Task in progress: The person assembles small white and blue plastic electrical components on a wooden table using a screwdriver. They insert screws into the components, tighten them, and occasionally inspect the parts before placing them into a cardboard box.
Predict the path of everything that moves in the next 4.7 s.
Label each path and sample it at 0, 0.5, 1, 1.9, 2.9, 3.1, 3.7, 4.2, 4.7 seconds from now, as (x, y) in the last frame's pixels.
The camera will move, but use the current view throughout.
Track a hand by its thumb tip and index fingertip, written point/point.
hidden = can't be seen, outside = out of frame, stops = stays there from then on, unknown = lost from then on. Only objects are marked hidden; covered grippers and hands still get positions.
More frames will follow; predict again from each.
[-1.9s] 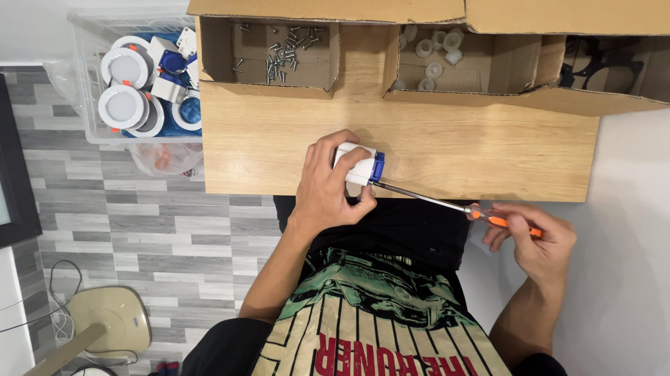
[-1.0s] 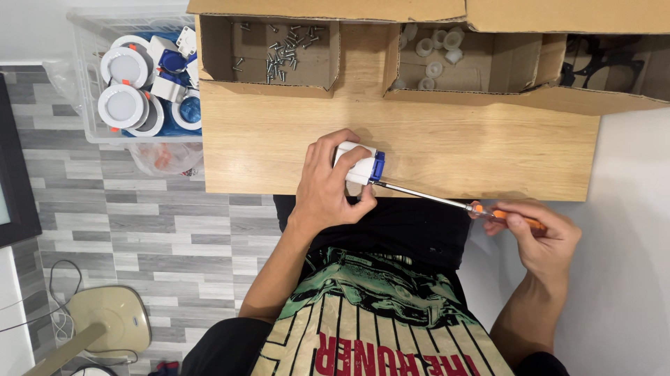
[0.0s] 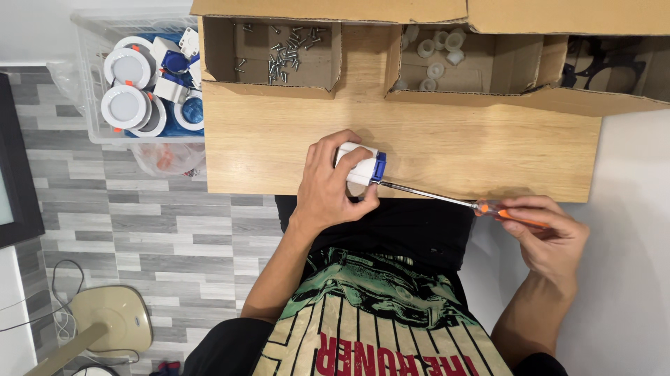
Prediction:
orange-handled screwdriver: (468, 205) (476, 209) (488, 197) (498, 201) (475, 197) (472, 198) (468, 195) stops
small silver screw: (377, 183) (338, 129) (284, 53) hidden hidden hidden hidden hidden hidden
left hand: (375, 185)/(367, 153) (392, 192)/(389, 186) (294, 54)/(271, 64) (396, 186)/(375, 147) (392, 190)/(383, 161) stops
right hand: (503, 224)/(512, 214) (516, 229)/(522, 219) (524, 222)/(535, 214) (570, 221)/(557, 208) (528, 207)/(530, 198) (522, 201)/(508, 195) (496, 216)/(507, 197) (510, 205)/(501, 197) (512, 210)/(501, 185)

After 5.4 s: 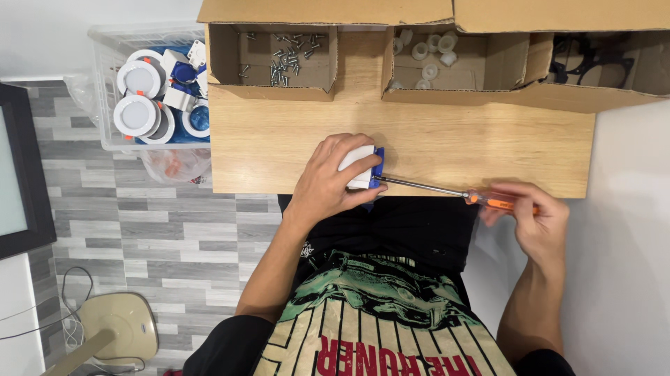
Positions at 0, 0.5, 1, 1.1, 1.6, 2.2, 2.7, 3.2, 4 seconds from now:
left hand: (386, 185)/(377, 159) (386, 186)/(375, 160) (386, 185)/(375, 159) (387, 185)/(376, 159) (387, 186)/(376, 159) (380, 187)/(377, 160) (372, 177)/(376, 161) stops
right hand: (517, 189)/(494, 188) (494, 209)/(504, 204) (493, 209)/(502, 201) (490, 212)/(503, 199) (498, 206)/(503, 197) (494, 206)/(499, 199) (508, 198)/(499, 197) (495, 214)/(508, 183) (507, 200)/(503, 194)

